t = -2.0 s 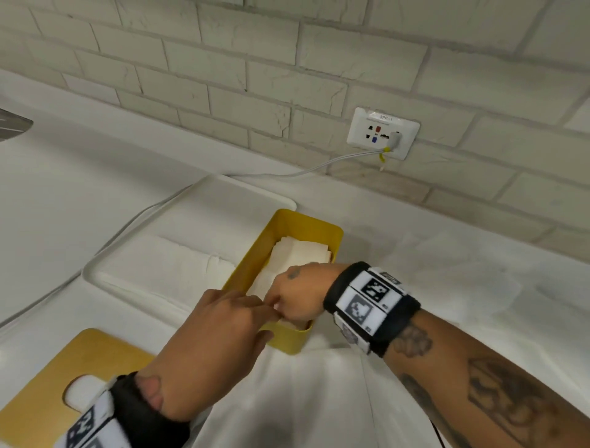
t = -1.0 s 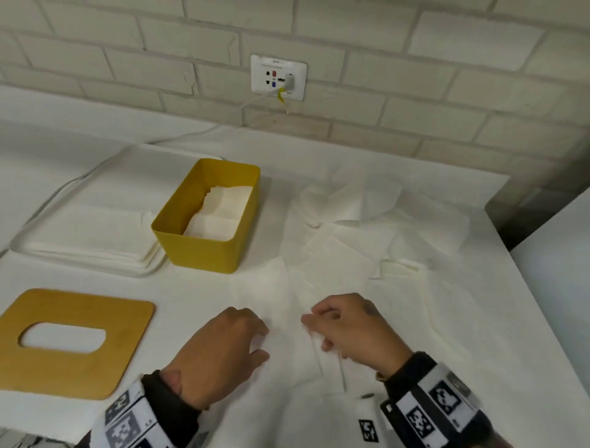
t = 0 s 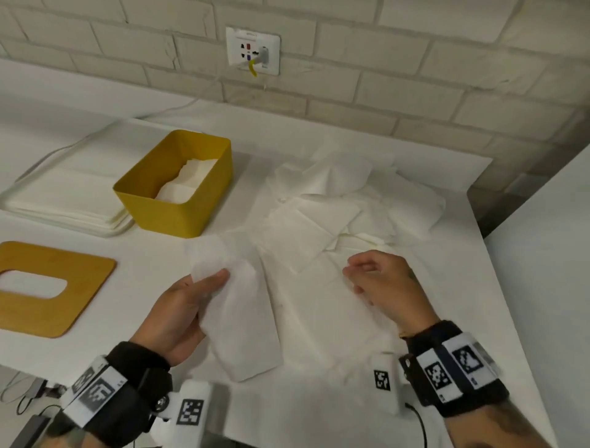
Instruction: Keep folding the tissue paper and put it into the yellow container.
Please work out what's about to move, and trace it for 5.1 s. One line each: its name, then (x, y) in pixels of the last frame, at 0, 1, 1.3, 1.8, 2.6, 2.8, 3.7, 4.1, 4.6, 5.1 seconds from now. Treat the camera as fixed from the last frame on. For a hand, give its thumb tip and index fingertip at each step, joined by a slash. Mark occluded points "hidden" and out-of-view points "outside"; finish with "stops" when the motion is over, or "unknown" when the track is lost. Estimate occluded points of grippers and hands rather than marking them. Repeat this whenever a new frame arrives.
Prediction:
stack of folded white tissues: (237, 305) (266, 283) (248, 285) (235, 247) (283, 241) (281, 243) (244, 238) (232, 234) (222, 249) (246, 276)
folded white tissue: (327, 309) (308, 224) (283, 272) (289, 218) hidden hidden hidden hidden hidden hidden
folded white tissue: hidden hidden hidden hidden hidden hidden (308, 219) (308, 219) (308, 219) (305, 174)
left hand: (225, 273)/(241, 270) (244, 229)/(268, 231) (230, 212)/(263, 220) (194, 201)/(209, 195) (232, 191)/(266, 197) (245, 190)/(279, 199) (208, 169)/(231, 171) (201, 199)/(217, 190) (191, 211)/(206, 202) (221, 231)/(241, 233)
right hand: (345, 267)/(347, 261) (336, 206)/(333, 170) (299, 254)/(297, 239) (342, 237)/(343, 226) (272, 198)/(281, 166) (261, 195)/(276, 166) (251, 274)/(243, 262) (247, 321)/(243, 309) (331, 252)/(315, 238) (341, 178)/(331, 183)

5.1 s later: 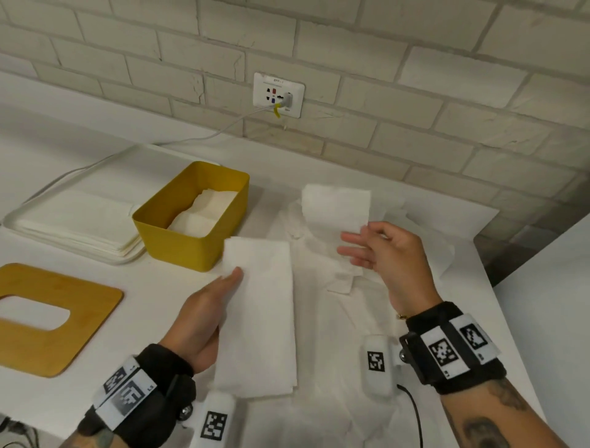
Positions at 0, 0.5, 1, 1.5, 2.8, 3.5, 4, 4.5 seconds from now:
stack of folded white tissues: (258, 316) (289, 305) (300, 303) (293, 309) (268, 296) (258, 302) (247, 303) (247, 304)
unfolded white tissue sheet: (343, 216) (343, 216) (343, 216) (343, 216) (389, 240) (341, 266) (352, 327) (361, 329)
left hand: (241, 271)/(259, 272) (262, 256)/(292, 269) (273, 265)/(295, 273) (283, 268)/(298, 274) (253, 255)/(262, 249) (255, 259)/(267, 253) (231, 259)/(240, 259) (232, 260)/(239, 258)
right hand: (365, 225)/(355, 229) (343, 279)/(313, 326) (317, 284)/(329, 267) (302, 294)/(312, 273) (430, 206)/(417, 220) (386, 260)/(385, 231) (386, 326)/(390, 278) (391, 317)/(396, 276)

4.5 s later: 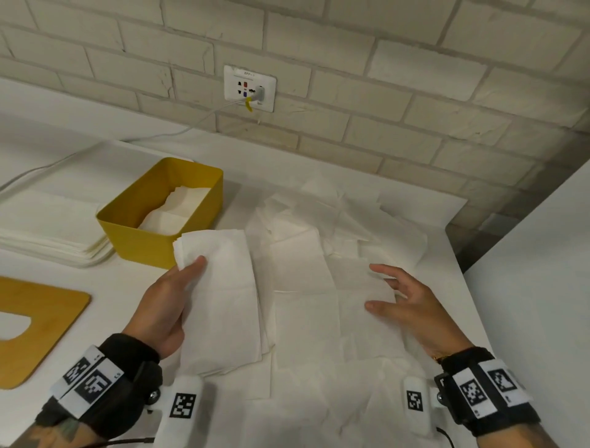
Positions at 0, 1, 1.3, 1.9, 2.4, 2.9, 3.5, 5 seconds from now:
stack of folded white tissues: (221, 301) (225, 287) (249, 281) (255, 285) (245, 279) (247, 288) (245, 268) (210, 291)
folded white tissue: (300, 263) (313, 264) (306, 241) hidden hidden hidden hidden hidden
left hand: (204, 257)/(212, 254) (211, 243)/(222, 241) (237, 236)/(252, 233) (212, 231)/(250, 234) (235, 241)/(250, 237) (231, 237)/(250, 235) (227, 244)/(238, 230) (189, 253)/(206, 251)
right hand: (365, 306)/(369, 266) (341, 257)/(345, 251) (321, 231)/(325, 193) (279, 274)/(269, 249) (273, 265)/(287, 238) (286, 264)/(283, 251) (253, 290)/(248, 274) (318, 264)/(339, 272)

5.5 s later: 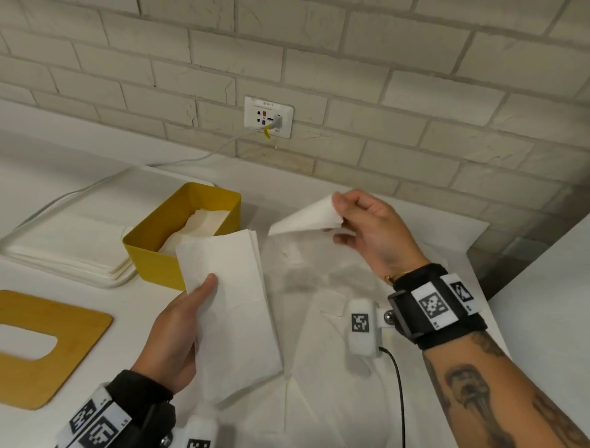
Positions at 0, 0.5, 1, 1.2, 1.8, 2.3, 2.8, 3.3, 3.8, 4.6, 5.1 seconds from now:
stack of folded white tissues: (232, 314) (225, 322) (218, 329) (223, 327) (241, 292) (263, 359) (261, 351) (255, 332) (276, 317) (266, 311) (233, 322)
folded white tissue: (309, 218) (334, 337) (329, 331) (328, 332) (345, 304) (287, 311) (299, 357) (281, 334) hidden hidden hidden
left hand: (214, 276)/(229, 274) (207, 283)/(220, 284) (199, 290)/(213, 290) (202, 289)/(216, 288) (229, 262)/(243, 262) (252, 282)/(277, 283) (279, 310)/(297, 305) (254, 291)/(271, 286) (233, 269)/(264, 265) (253, 271)/(269, 260) (213, 271)/(229, 264)
right hand: (334, 197)/(335, 209) (369, 346)/(391, 366) (340, 336)/(357, 330) (346, 331)/(350, 324) (363, 288)/(353, 276) (322, 304)/(309, 299) (300, 323)/(274, 332) (293, 341)/(303, 343) (295, 292)/(289, 294) (277, 313)/(275, 297) (325, 347)/(324, 350)

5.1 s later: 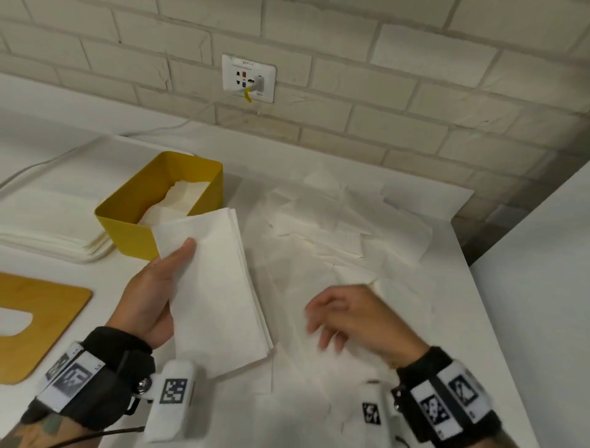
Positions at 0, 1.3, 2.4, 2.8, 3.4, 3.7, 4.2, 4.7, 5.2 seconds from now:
stack of folded white tissues: (216, 292) (255, 337) (265, 298) (260, 304) (249, 290) (235, 294) (209, 300) (208, 308) (230, 303)
folded white tissue: (300, 296) (286, 278) hidden hidden hidden hidden hidden hidden hidden
folded white tissue: hidden hidden hidden hidden hidden hidden (301, 309) (292, 288) (280, 272)
left hand: (192, 241)/(210, 233) (269, 297)/(264, 269) (221, 245)/(254, 252) (236, 252)/(259, 256) (221, 241)/(242, 236) (221, 253)/(236, 241) (188, 264)/(204, 257) (189, 272)/(207, 266) (220, 256)/(235, 253)
right hand: (310, 313)/(309, 316) (310, 254)/(319, 239) (274, 268)/(270, 269) (268, 277)/(263, 276) (264, 297)/(267, 281) (242, 310)/(239, 296) (283, 274)/(303, 281) (300, 255)/(305, 258) (303, 237)/(304, 225)

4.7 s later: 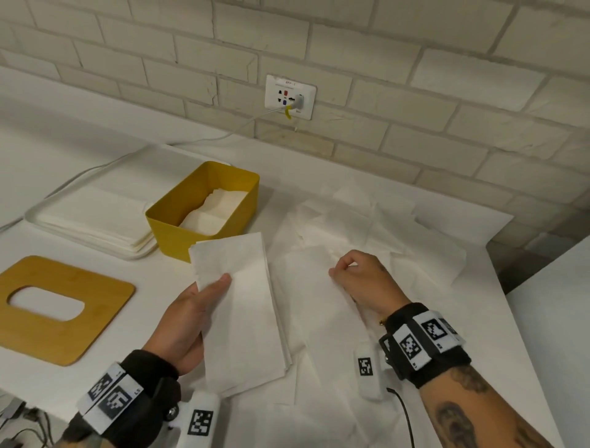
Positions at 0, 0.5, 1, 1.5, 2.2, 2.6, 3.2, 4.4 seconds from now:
stack of folded white tissues: (242, 312) (263, 310) (272, 330) (275, 322) (284, 296) (275, 286) (259, 284) (201, 214)
folded white tissue: (321, 300) (312, 284) (297, 319) (318, 315) hidden hidden hidden hidden
left hand: (226, 276)/(242, 272) (257, 264)/(270, 261) (287, 301)/(287, 282) (277, 273)/(291, 273) (242, 237)/(287, 245) (260, 242)/(277, 243) (245, 245)/(258, 240) (166, 242)/(164, 211)
right hand: (331, 269)/(335, 271) (336, 251)/(338, 239) (301, 293)/(272, 264) (324, 295)/(330, 296) (304, 266)/(296, 274) (282, 317)/(286, 301) (265, 299)/(262, 286) (222, 212)/(213, 194)

